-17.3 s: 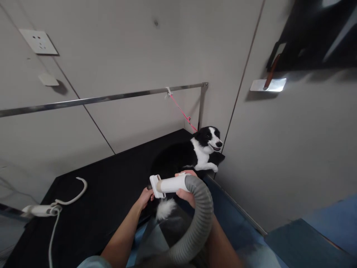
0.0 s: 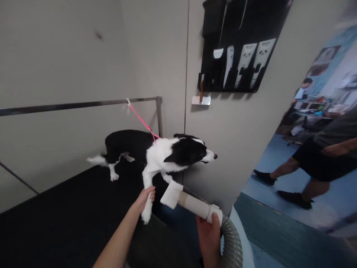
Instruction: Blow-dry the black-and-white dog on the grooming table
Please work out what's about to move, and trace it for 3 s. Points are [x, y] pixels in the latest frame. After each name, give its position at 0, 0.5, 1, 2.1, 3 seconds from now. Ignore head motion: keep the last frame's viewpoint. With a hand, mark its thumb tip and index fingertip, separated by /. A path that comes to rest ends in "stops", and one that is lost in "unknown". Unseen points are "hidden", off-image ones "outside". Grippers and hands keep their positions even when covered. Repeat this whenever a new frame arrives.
white pet dryer nozzle with grey hose: [194, 205] [193, 205] [191, 204] [188, 186] [200, 181]
left hand: [157, 188]/[152, 191] [161, 181]/[157, 187] [167, 183]/[164, 186] [167, 187]/[166, 188] [160, 192]/[157, 195]

